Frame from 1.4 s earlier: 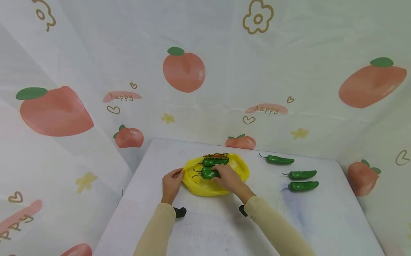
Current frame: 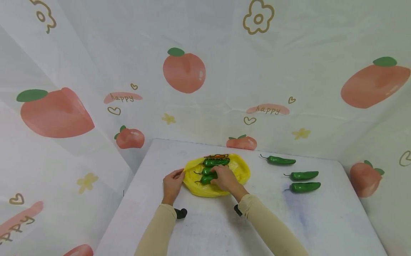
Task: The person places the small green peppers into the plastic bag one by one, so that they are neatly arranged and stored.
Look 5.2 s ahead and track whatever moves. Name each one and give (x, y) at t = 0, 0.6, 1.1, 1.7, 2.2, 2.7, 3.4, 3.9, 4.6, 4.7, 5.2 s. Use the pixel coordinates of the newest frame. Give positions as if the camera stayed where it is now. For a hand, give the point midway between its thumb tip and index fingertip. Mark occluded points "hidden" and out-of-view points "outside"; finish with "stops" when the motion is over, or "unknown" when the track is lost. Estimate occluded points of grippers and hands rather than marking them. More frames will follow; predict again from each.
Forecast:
right hand: (209, 178) (208, 171) (211, 169) (217, 169) (225, 169) unknown

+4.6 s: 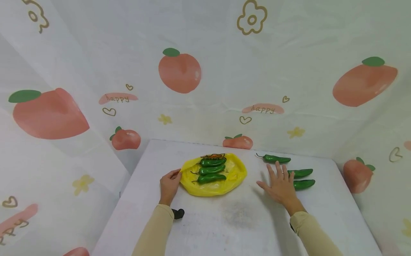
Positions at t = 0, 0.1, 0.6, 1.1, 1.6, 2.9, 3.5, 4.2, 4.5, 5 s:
small green pepper: (301, 185) (301, 185) (301, 185) (301, 185) (299, 185) (296, 186) (294, 185) (284, 179) (280, 176) (272, 174)
right hand: (262, 174) (265, 175) (277, 179) (288, 182) (293, 186) (295, 188) (291, 187) (282, 180) (277, 177) (269, 173)

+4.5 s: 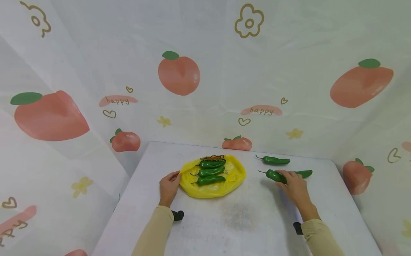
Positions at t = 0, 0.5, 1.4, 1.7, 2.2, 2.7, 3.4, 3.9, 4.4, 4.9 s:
small green pepper: (277, 176) (269, 174) (255, 170) (249, 170) (243, 168) (236, 166) (225, 167) (218, 165) (212, 164) (210, 164)
right hand: (276, 179) (268, 175) (253, 172) (247, 171) (241, 169) (235, 167) (225, 169) (218, 168) (214, 165) (208, 165)

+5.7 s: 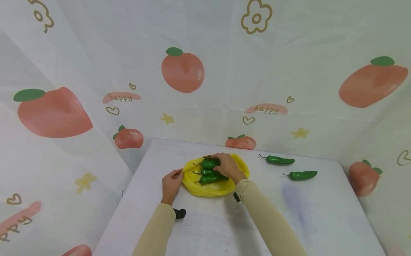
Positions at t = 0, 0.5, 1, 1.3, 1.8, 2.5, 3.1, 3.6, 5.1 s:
right hand: (210, 164) (210, 162) (221, 156) (225, 155) (236, 156) (250, 158) (258, 164) (268, 168) (298, 176)

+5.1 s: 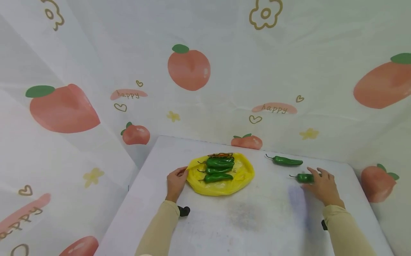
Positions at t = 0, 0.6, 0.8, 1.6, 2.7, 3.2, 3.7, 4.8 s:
small green pepper: (308, 178) (307, 179) (305, 179) (302, 179) (296, 169) (286, 168) (277, 168) (253, 168)
right hand: (306, 179) (305, 180) (305, 181) (303, 181) (294, 170) (286, 169) (276, 168) (251, 167)

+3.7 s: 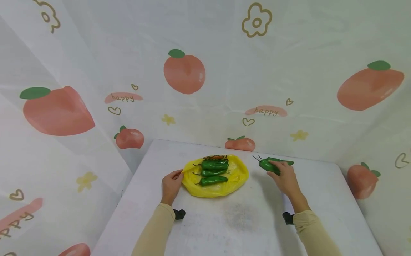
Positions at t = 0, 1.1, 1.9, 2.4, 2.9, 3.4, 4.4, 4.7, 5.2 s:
small green pepper: (270, 167) (248, 167) (235, 169) (225, 171) (216, 173) (212, 174) stops
right hand: (269, 168) (245, 168) (233, 171) (223, 173) (214, 174) (208, 175) (207, 175) (206, 173) (208, 168)

